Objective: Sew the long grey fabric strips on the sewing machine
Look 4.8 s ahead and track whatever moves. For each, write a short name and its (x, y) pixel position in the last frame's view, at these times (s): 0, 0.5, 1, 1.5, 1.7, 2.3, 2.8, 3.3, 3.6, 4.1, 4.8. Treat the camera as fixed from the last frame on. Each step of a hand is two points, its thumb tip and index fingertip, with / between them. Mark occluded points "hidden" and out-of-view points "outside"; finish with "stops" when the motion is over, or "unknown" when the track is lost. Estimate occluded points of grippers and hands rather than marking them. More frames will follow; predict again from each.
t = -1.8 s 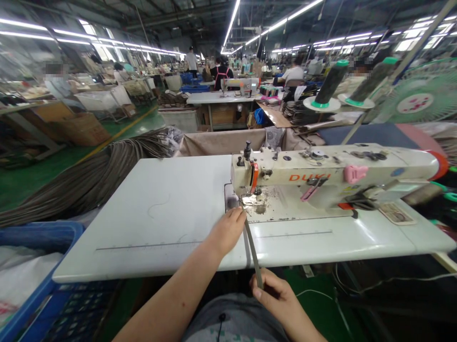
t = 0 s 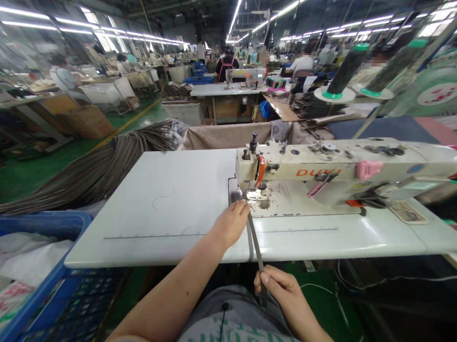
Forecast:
right hand: (259, 272)/(257, 291) (255, 279)/(260, 291) (256, 265)/(251, 272) (258, 270)/(254, 283) (259, 270)/(255, 286) (258, 272)/(256, 290) (256, 280)/(259, 297) (258, 272)/(254, 283) (260, 273)/(256, 287) (259, 273)/(257, 289) (258, 276)/(256, 292)

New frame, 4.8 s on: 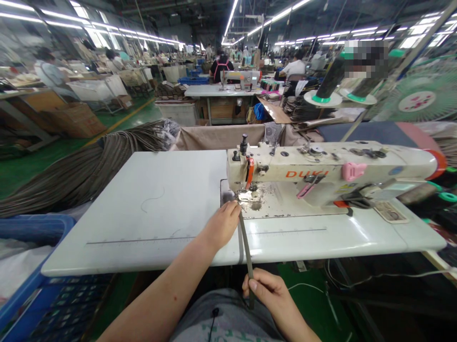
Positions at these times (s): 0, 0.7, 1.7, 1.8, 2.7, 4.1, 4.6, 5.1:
right hand: (248, 278)/(245, 294) (244, 275)/(242, 282) (249, 274)/(245, 286) (249, 275)/(246, 288) (249, 278)/(247, 299) (248, 273)/(245, 291) (249, 274)/(247, 294) (248, 280)/(248, 301)

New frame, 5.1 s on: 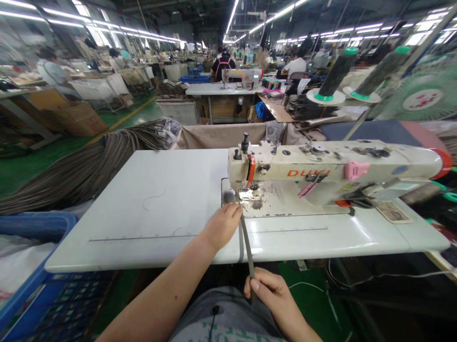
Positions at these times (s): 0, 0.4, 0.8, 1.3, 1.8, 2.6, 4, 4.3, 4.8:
right hand: (249, 279)/(248, 299) (244, 276)/(246, 283) (249, 271)/(243, 281) (250, 271)/(245, 285) (250, 271)/(247, 291) (245, 280)/(244, 292) (248, 274)/(246, 292) (247, 273)/(249, 276) (243, 275)/(252, 293)

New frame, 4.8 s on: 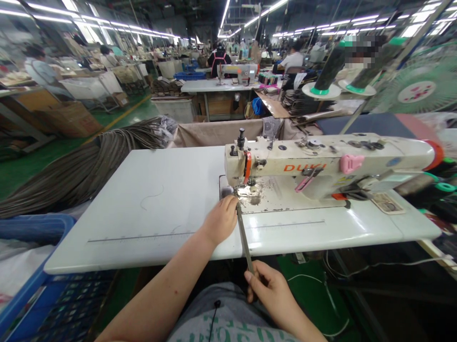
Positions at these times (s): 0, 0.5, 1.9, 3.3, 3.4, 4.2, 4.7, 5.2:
left hand: (234, 211)/(241, 200) (237, 212)/(242, 207) (236, 213)/(242, 210) (236, 211)/(242, 204) stops
right hand: (243, 269)/(252, 286) (250, 268)/(248, 288) (248, 270)/(244, 283) (249, 274)/(247, 293) (249, 275)/(247, 295) (249, 270)/(244, 282) (249, 270)/(246, 286) (249, 270)/(248, 291)

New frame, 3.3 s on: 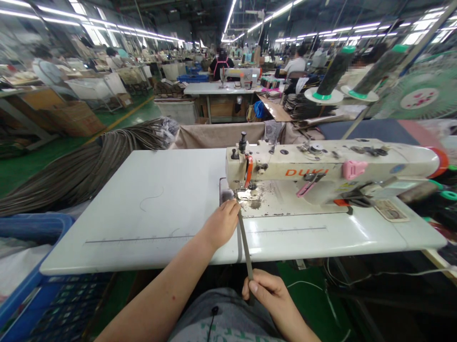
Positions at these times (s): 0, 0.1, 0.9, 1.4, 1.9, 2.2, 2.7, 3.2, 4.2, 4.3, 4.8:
right hand: (248, 281)/(245, 301) (248, 282)/(246, 303) (248, 277)/(243, 289) (249, 277)/(244, 293) (249, 277)/(246, 299) (249, 276)/(246, 297) (244, 287)/(243, 299) (247, 276)/(242, 284) (248, 275)/(245, 294) (248, 276)/(245, 294) (247, 282)/(245, 301)

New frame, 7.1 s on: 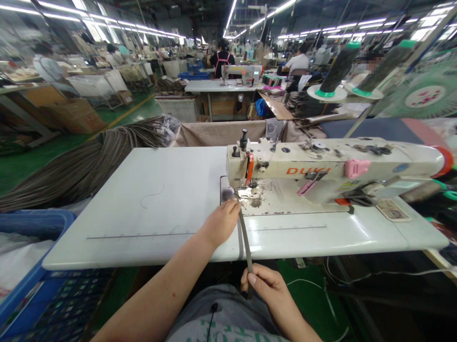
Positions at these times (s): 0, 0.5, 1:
right hand: (247, 272)/(245, 289) (245, 273)/(242, 281) (245, 270)/(241, 278)

